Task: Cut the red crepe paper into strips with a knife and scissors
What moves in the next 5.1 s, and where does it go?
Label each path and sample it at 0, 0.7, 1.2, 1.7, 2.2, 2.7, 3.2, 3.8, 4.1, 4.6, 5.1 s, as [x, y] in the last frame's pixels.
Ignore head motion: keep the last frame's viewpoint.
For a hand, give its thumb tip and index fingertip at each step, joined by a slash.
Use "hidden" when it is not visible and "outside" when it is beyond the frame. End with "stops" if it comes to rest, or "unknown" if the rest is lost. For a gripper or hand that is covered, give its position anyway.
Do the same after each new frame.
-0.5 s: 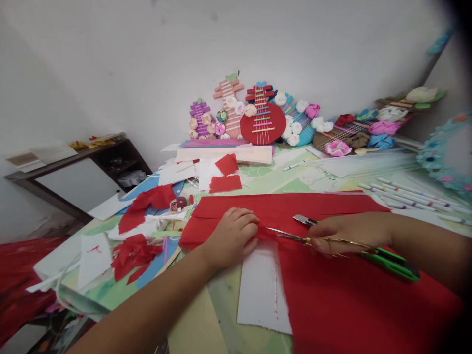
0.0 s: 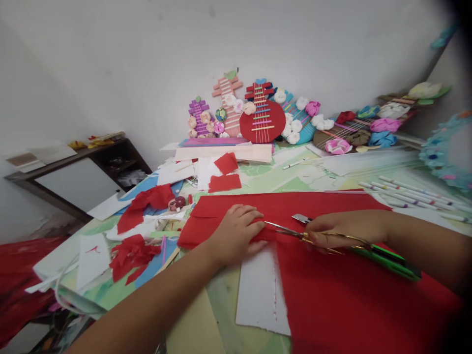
gold-handled scissors: [310, 238] [304, 248] [298, 245] [295, 245] [293, 242] [293, 242] [294, 244] [291, 246] [289, 246] [292, 246] [311, 245]
left hand: [266, 243]/[266, 226] [262, 233]/[261, 234] [260, 233]/[261, 232] [262, 234]/[263, 232] [261, 233]/[263, 231] [262, 233]/[264, 232] [262, 234]/[265, 233] [263, 241]/[267, 238] [265, 239]/[268, 239] [268, 242]/[273, 240] [267, 239]/[272, 239]
right hand: [305, 239]/[312, 252] [310, 268]/[316, 257] [305, 268]/[313, 257] [301, 267]/[311, 257] [301, 251]/[310, 253] [302, 249]/[310, 255] [300, 250]/[309, 255] [294, 263]/[308, 260] [293, 259]/[308, 261] [297, 262]/[311, 256] unknown

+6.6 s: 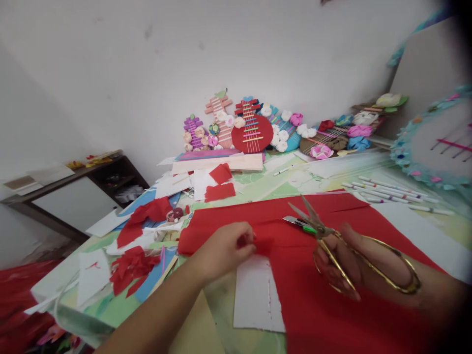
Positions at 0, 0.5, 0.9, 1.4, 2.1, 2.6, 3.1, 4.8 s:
gold-handled scissors: [324, 234] [300, 260] [300, 247] [289, 257] [263, 262] [272, 263] [275, 257] [282, 232]
left hand: [248, 246]/[250, 245] [262, 319]/[243, 276] [280, 321]/[279, 327] [279, 324]/[279, 330] [264, 326]/[276, 321] [264, 334]/[277, 328] [267, 328]/[279, 324] outside/[241, 343]
right hand: [334, 223]/[330, 266] [296, 262]/[321, 280] [296, 251]/[319, 264] [286, 268]/[310, 268] [259, 268]/[283, 274] [269, 275]/[289, 274] [265, 256]/[297, 270] [277, 256]/[287, 247]

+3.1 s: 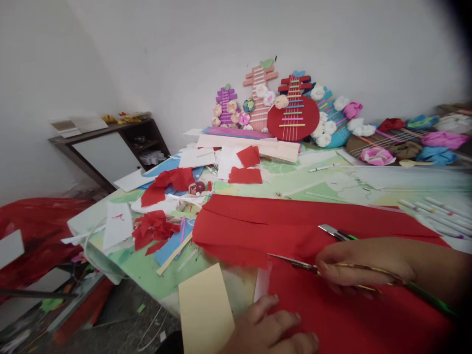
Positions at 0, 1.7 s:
gold-handled scissors: [317, 268] [328, 241]
left hand: outside/[313, 346] outside
right hand: [311, 266]/[341, 291] [318, 267]/[328, 259]

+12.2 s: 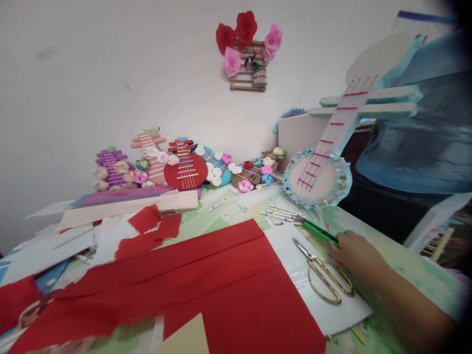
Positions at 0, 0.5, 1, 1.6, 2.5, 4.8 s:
gold-handled scissors: [313, 262] [322, 264] [349, 272] [347, 267] stops
green utility knife: [322, 233] [328, 242] stops
large red crepe paper sheet: [210, 290] [210, 290] [210, 290] [210, 290] [210, 290] [224, 293]
pale yellow card: hidden hidden hidden [231, 279] [245, 278] outside
white cardboard sheet: [310, 277] [310, 277] [310, 277] [313, 284] [287, 246] outside
right hand: [332, 239]/[339, 249] [326, 271]/[330, 280] [355, 278]/[357, 288] [308, 251]/[308, 256] [298, 272]/[290, 271] outside/[222, 307]

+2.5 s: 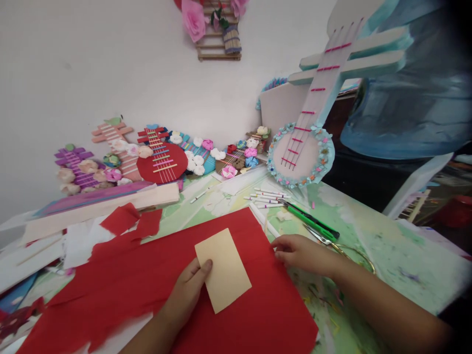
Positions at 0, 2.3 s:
large red crepe paper sheet: [192, 290] [201, 287]
pale yellow card: [223, 269] outside
white cardboard sheet: [267, 230] outside
left hand: [216, 258]/[217, 263] outside
right hand: [277, 255]/[270, 255] outside/[201, 300]

